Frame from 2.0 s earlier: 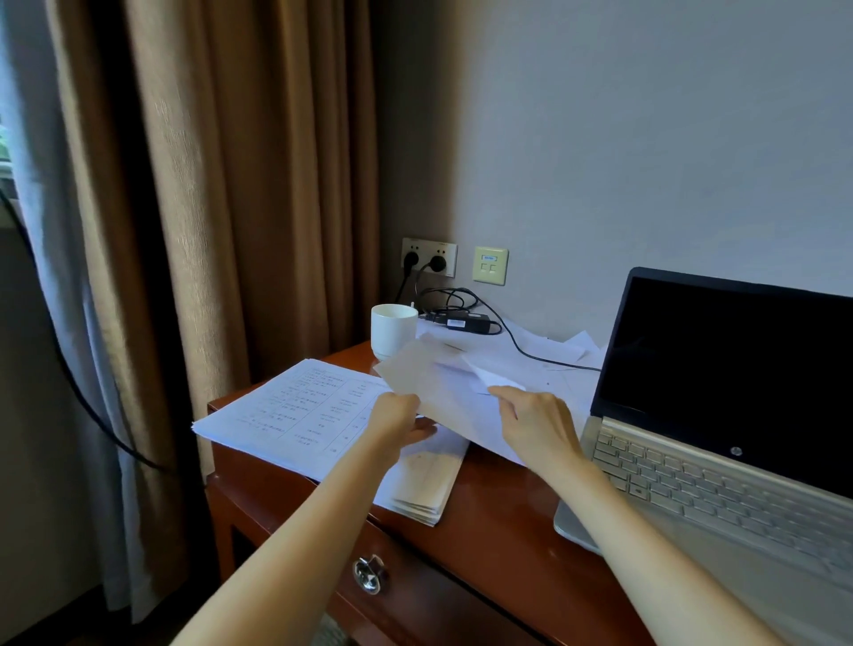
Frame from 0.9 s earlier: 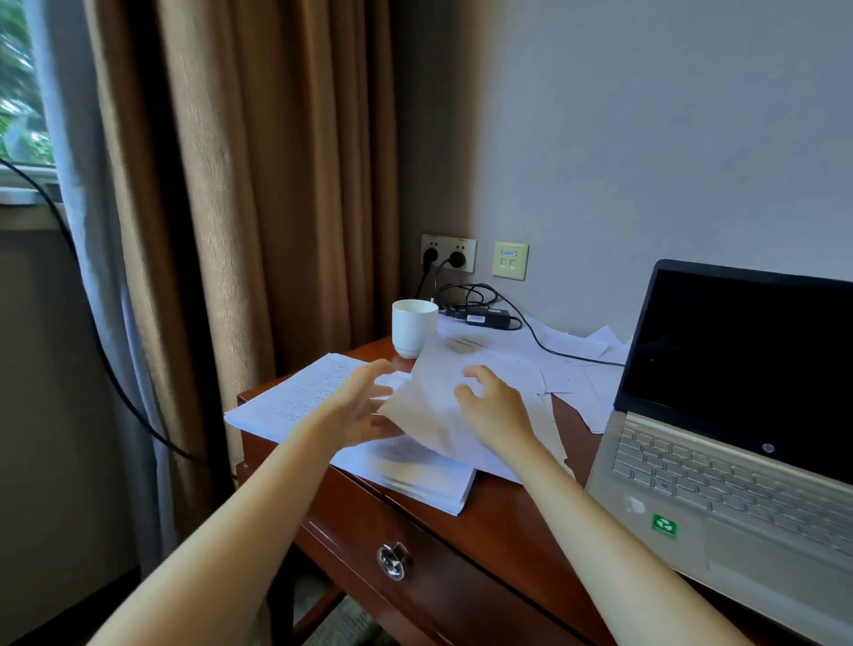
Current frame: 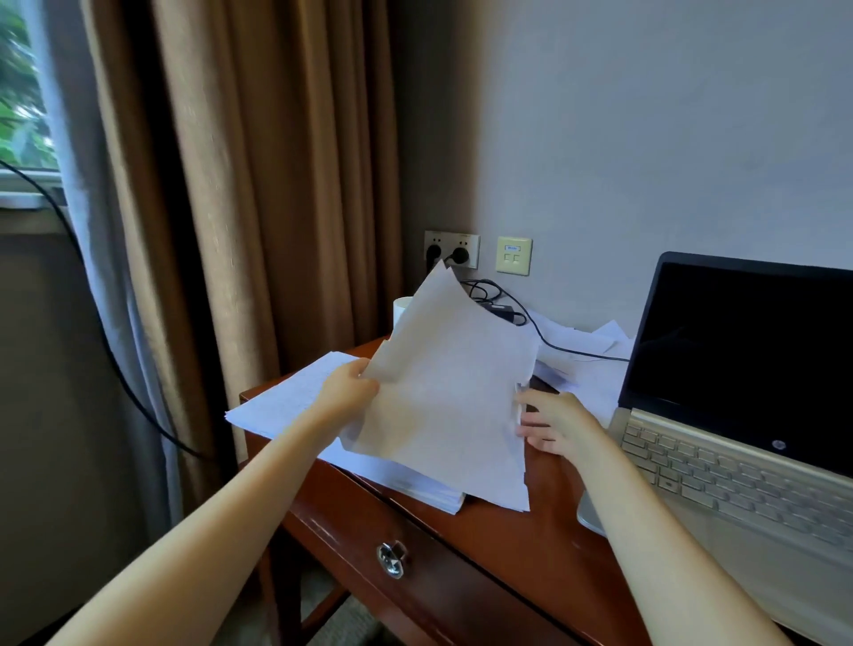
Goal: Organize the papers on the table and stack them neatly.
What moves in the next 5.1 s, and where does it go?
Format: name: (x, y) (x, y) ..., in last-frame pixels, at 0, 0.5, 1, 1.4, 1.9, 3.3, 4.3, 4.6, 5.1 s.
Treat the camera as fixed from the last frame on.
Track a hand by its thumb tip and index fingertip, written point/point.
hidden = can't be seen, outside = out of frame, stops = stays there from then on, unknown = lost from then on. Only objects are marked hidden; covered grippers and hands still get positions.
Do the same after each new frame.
thick stack of white paper: (336, 440) (336, 440) (336, 440) (336, 440) (336, 440) (412, 329) (417, 336) (416, 354) (388, 415)
white sheets with torn edge: (446, 393) (444, 310) (410, 319) (385, 367) (387, 421) (425, 345) (424, 346) (421, 361) (391, 413)
left hand: (367, 380)/(384, 369) (357, 348)/(367, 337) (340, 321)/(345, 318) (325, 383)/(323, 375) (264, 399)/(250, 412) (326, 275)/(329, 278) (342, 332)/(334, 316) (346, 328)/(314, 292) (398, 379)/(386, 353)
right hand: (512, 398)/(519, 404) (509, 361)/(496, 347) (486, 349)/(498, 330) (460, 400)/(458, 387) (463, 407)/(485, 399) (516, 313)/(514, 305) (481, 348)/(488, 333) (481, 362)/(485, 362) (439, 424)/(440, 422)

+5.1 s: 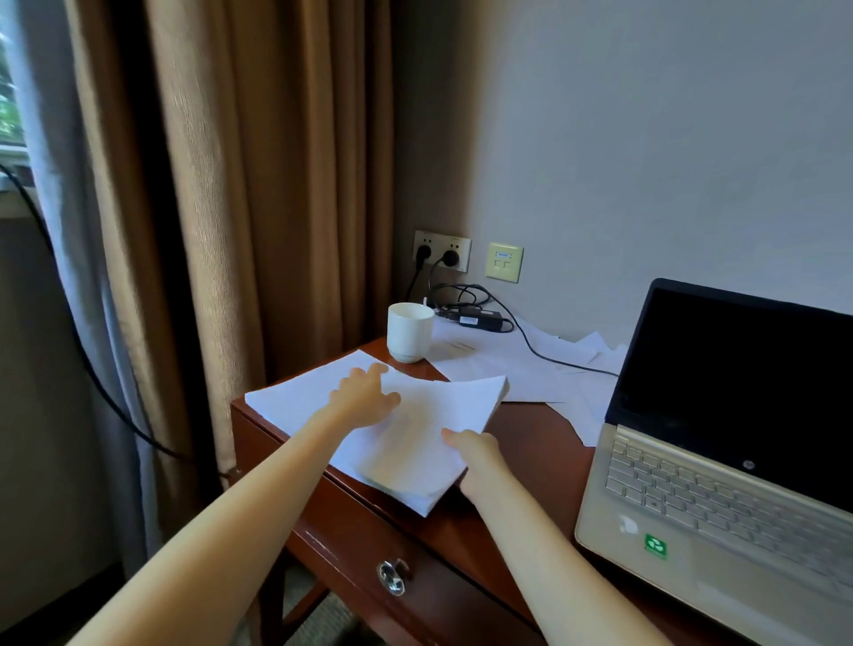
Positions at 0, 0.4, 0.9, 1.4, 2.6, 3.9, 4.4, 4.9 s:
thick stack of white paper: (386, 429) (367, 426) stops
white sheets with torn edge: (386, 424) (367, 422) (362, 428) stops
white sheets with faint writing: (507, 360) (507, 360) (507, 360) (507, 360) (501, 352) (505, 308) (501, 294) (490, 289)
left hand: (397, 392)/(383, 364) (402, 413)/(395, 395) (456, 393)/(452, 378) (458, 360)/(447, 352) (461, 364)/(463, 359) (465, 361)/(468, 360) (471, 346)/(472, 345) (468, 299)/(473, 310)
right hand: (438, 440)/(437, 436) (432, 444)/(435, 447) (502, 403)/(495, 408) (506, 382)/(504, 376) (511, 347)/(506, 352) (532, 277)/(526, 281) (539, 254)/(528, 258) (539, 245)/(535, 244)

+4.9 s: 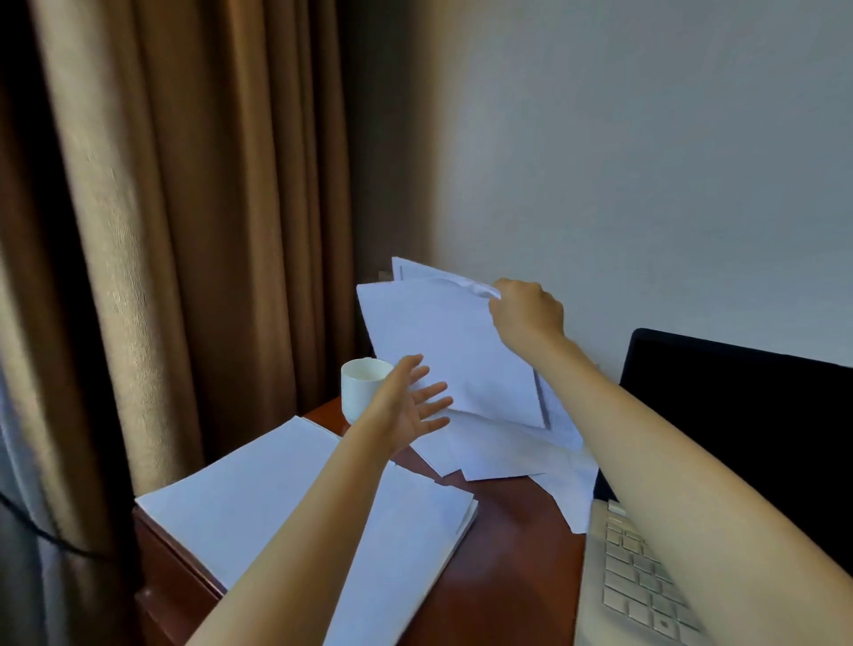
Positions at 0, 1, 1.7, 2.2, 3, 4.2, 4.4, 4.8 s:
white sheets with faint writing: (453, 346) (453, 460) (439, 481) (449, 486) (396, 343) (371, 365) (364, 366) (342, 373)
left hand: (427, 361)/(435, 371) (381, 382)/(399, 419) (427, 410)/(435, 430) (382, 456)/(382, 431) (321, 380)/(322, 370) (320, 428)/(313, 424) (311, 453)/(309, 452) (295, 428)/(258, 412)
right hand: (505, 297)/(501, 294) (457, 422)/(452, 408) (424, 393)/(406, 396) (500, 474)/(510, 465) (479, 366)/(474, 358) (433, 399)/(434, 382) (425, 460)/(416, 452) (447, 425)/(433, 426)

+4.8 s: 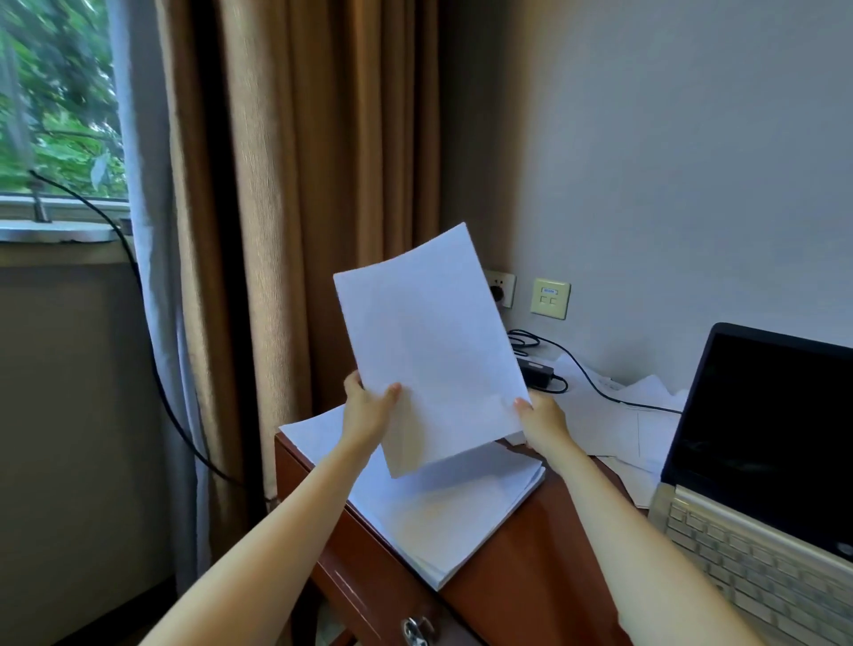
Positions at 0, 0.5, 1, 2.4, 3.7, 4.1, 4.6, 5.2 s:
white sheets with faint writing: (429, 349) (436, 468) (401, 461) (403, 443) stops
bunch of blank white sheets: (584, 416) (584, 416) (584, 416) (534, 394) (532, 402) (525, 392) (529, 400) (519, 386)
left hand: (396, 385)/(367, 371) (412, 411)/(401, 369) (470, 453)/(466, 432) (515, 400)/(496, 405) (531, 403)/(523, 401) (490, 397)/(494, 400) (507, 394)/(486, 398) (526, 384)/(500, 393)
right hand: (520, 398)/(507, 399) (519, 444)/(531, 454) (508, 461)/(522, 461) (577, 418)/(568, 419) (523, 383)/(535, 361) (533, 374)/(553, 361) (533, 381)/(552, 378) (535, 383)/(551, 382)

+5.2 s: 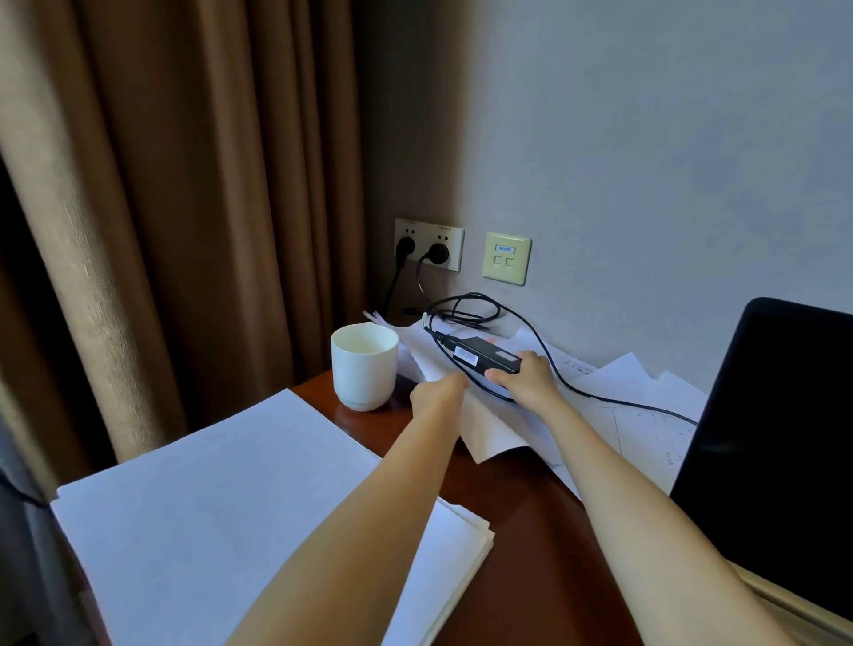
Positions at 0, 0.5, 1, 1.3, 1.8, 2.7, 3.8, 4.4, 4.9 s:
bunch of blank white sheets: (460, 393) (466, 355) (442, 304) (447, 310) (473, 268) (355, 350) (300, 293) (267, 529) (261, 585)
black power adapter: (486, 358) (504, 358) (500, 372) (504, 384) stops
left hand: (471, 383)/(438, 393) (462, 323)/(452, 313) (448, 262)/(445, 264) (472, 274)/(473, 259) (401, 274)/(410, 235) (256, 320)/(251, 297) (241, 348)/(241, 332) (144, 493)/(117, 477) (160, 538)/(89, 469)
right hand: (486, 375)/(507, 370) (489, 373)/(512, 373) (497, 362)/(520, 353) (493, 321)/(479, 357) (512, 349)/(514, 337) (470, 342)/(460, 340) (446, 391)/(455, 374) (391, 548)/(395, 532) (392, 595)/(480, 527)

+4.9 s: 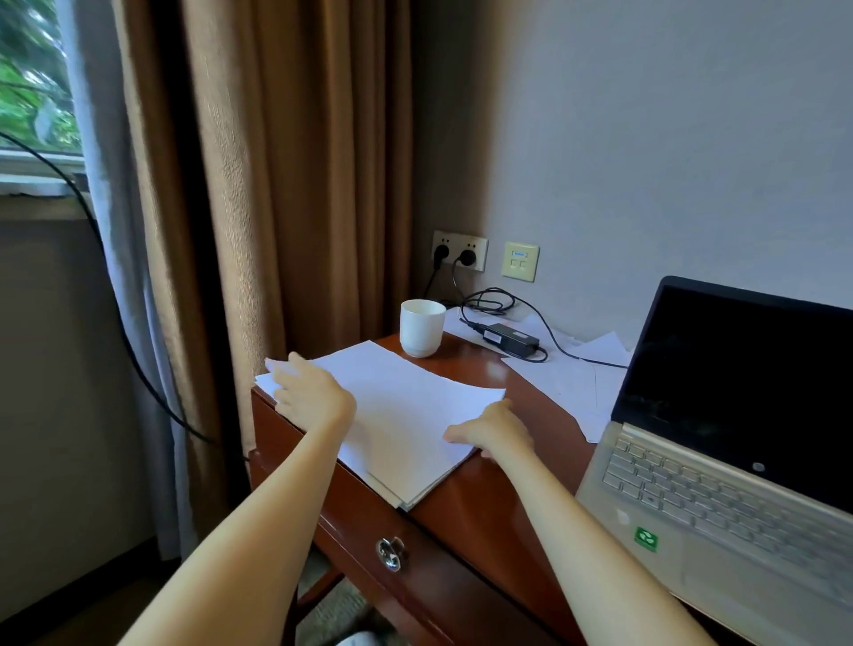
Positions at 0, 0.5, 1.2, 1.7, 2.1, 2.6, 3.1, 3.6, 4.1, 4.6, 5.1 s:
printed sheets with red stamp: (593, 393) (593, 393) (593, 393) (597, 402) (591, 405) (588, 390) (544, 359) (503, 320) (440, 304) (420, 316) (399, 326)
left hand: (325, 396)/(288, 358) (448, 363)/(439, 335) (521, 396)/(526, 390) (549, 389)/(555, 390) (566, 384)/(562, 389) (579, 384)/(563, 384) (500, 335)/(477, 333) (436, 301)/(423, 303) (351, 313)/(347, 320) (323, 320)/(322, 315) (320, 299)/(320, 295)
right hand: (451, 432)/(499, 411) (527, 407)/(542, 387) (585, 401)/(575, 391) (570, 379)/(575, 381) (597, 401)/(596, 400) (606, 395)/(603, 395) (616, 396)/(609, 403) (563, 388)/(579, 395) (529, 345)/(537, 345) (491, 333)/(495, 330) (486, 319)/(486, 314)

